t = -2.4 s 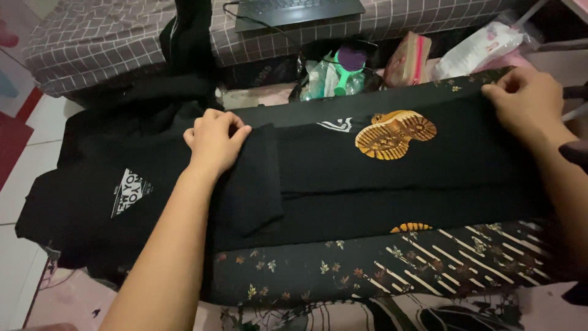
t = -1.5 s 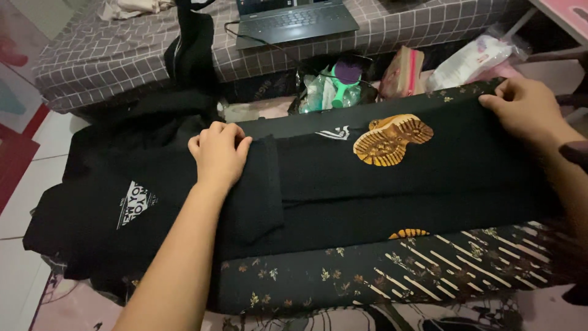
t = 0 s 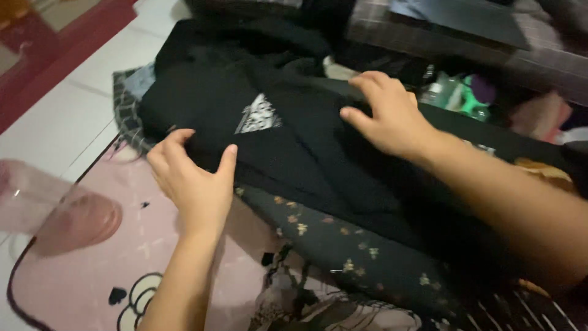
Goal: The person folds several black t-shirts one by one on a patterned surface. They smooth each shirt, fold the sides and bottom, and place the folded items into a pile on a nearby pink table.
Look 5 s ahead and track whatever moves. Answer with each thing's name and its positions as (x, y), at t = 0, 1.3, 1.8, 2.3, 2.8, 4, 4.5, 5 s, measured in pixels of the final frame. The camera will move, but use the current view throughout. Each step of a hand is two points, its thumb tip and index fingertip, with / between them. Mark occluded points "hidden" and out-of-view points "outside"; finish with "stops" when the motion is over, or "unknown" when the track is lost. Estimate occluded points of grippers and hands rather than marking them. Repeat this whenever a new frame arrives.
black t-shirt with NY bucket-hat bear print: (358, 175) (368, 172) (501, 187) (531, 217) (548, 221) (534, 234) (465, 204) (441, 208)
left hand: (232, 151)/(191, 134) (266, 130)/(242, 130) outside outside outside (473, 165)/(452, 143) (415, 215)/(390, 211) (386, 255)/(365, 241)
right hand: (346, 117)/(352, 84) (342, 69)/(333, 58) (559, 132)/(561, 124) outside outside outside (543, 166)/(584, 137) (531, 233)/(524, 231)

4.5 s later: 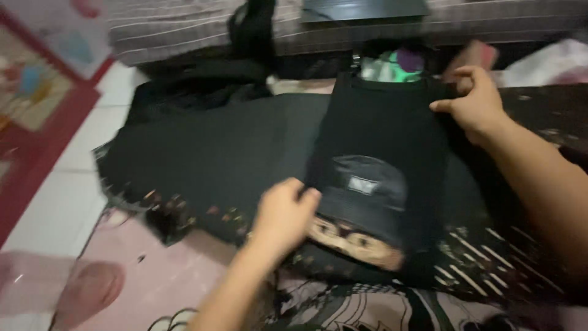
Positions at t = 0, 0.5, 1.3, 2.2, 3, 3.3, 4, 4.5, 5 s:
black t-shirt with NY bucket-hat bear print: (377, 165) (346, 177) (355, 173) (357, 177) (360, 171) stops
left hand: (316, 191)/(302, 194) (297, 233)/(284, 228) (299, 228)/(284, 225) (307, 174)/(285, 164) (314, 101)/(302, 84) (341, 129)/(315, 92) (368, 236)/(376, 195) (404, 285)/(441, 256) (415, 282)/(445, 258)
right hand: (433, 110)/(455, 74) (421, 172)/(419, 171) (426, 237)/(436, 231) (420, 162)/(437, 144) (384, 115)/(412, 78) (361, 124)/(394, 90) (363, 163)/(352, 130) (310, 185)/(291, 152) (295, 116)/(294, 88)

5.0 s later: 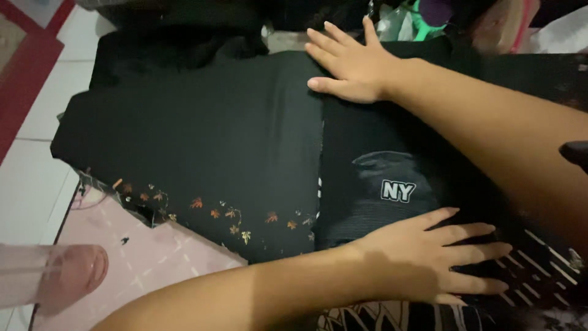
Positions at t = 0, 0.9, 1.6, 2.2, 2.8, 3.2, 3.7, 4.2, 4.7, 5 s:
black t-shirt with NY bucket-hat bear print: (400, 165) (400, 165) (400, 165) (400, 165) (400, 165) (400, 165) (400, 165) (400, 165) (393, 176) (396, 173)
left hand: (459, 307)/(505, 287) (456, 81)/(461, 34) (462, 53)/(433, 26) (466, 36)/(465, 6) (474, 98)/(503, 44) (427, 188)/(406, 127) (388, 235)/(350, 173) (369, 296)/(367, 238) (338, 287)/(337, 268) (333, 272)/(322, 254)
right hand: (314, 86)/(312, 45) (418, 288)/(418, 209) (419, 289)/(417, 211) (421, 286)/(422, 208) (422, 291)/(421, 213) (442, 214)/(467, 150) (438, 220)/(479, 159) (431, 275)/(465, 200) (393, 309)/(368, 258) (416, 285)/(370, 245)

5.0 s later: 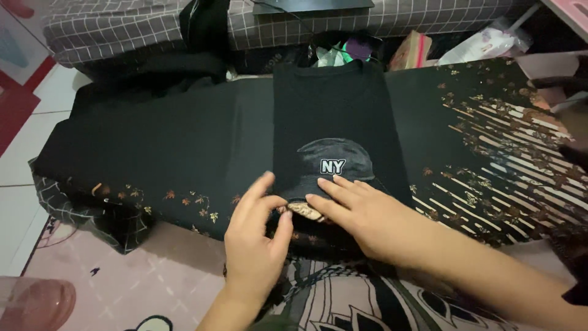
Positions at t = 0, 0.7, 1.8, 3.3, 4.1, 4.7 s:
black t-shirt with NY bucket-hat bear print: (334, 149) (327, 124) outside outside outside outside
left hand: (283, 209)/(274, 197) (309, 115)/(328, 108) outside outside/(579, 246) (570, 278)/(569, 276) outside/(587, 269)
right hand: (351, 222)/(313, 193) (340, 185)/(302, 153) outside outside outside outside

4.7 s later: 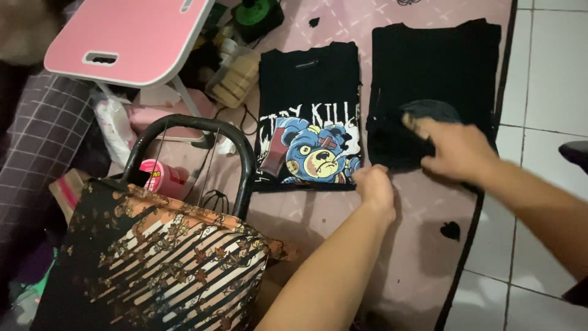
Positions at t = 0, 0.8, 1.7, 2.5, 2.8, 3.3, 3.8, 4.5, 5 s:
black t-shirt with NY bucket-hat bear print: (434, 92) (432, 111) (513, 139) outside outside outside outside outside outside
left hand: (382, 170)/(373, 164) (385, 181)/(370, 164) (369, 122)/(424, 55) outside outside outside outside outside outside
right hand: (427, 162)/(421, 127) (423, 188)/(405, 149) (490, 192)/(387, 105) outside outside outside (143, 325)/(85, 315) (95, 268)/(122, 240) outside/(39, 294)

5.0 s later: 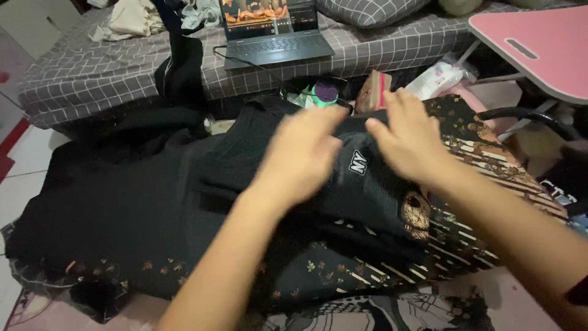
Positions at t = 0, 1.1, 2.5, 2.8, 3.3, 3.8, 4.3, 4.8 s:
folded black t-shirt with blue bear print: (565, 184) (565, 184) (579, 208) (582, 209) outside outside outside (40, 231)
left hand: (333, 145)/(336, 114) (306, 96)/(266, 76) (553, 225)/(560, 197) (555, 225)/(555, 201) (574, 235)/(577, 208) (585, 156)/outside (536, 32)/outside (62, 106)/(134, 83)
right hand: (370, 125)/(387, 95) (414, 152)/(415, 125) (496, 244)/(509, 213) (493, 240)/(507, 214) (583, 216)/(575, 180) outside outside (200, 189)/(86, 181)

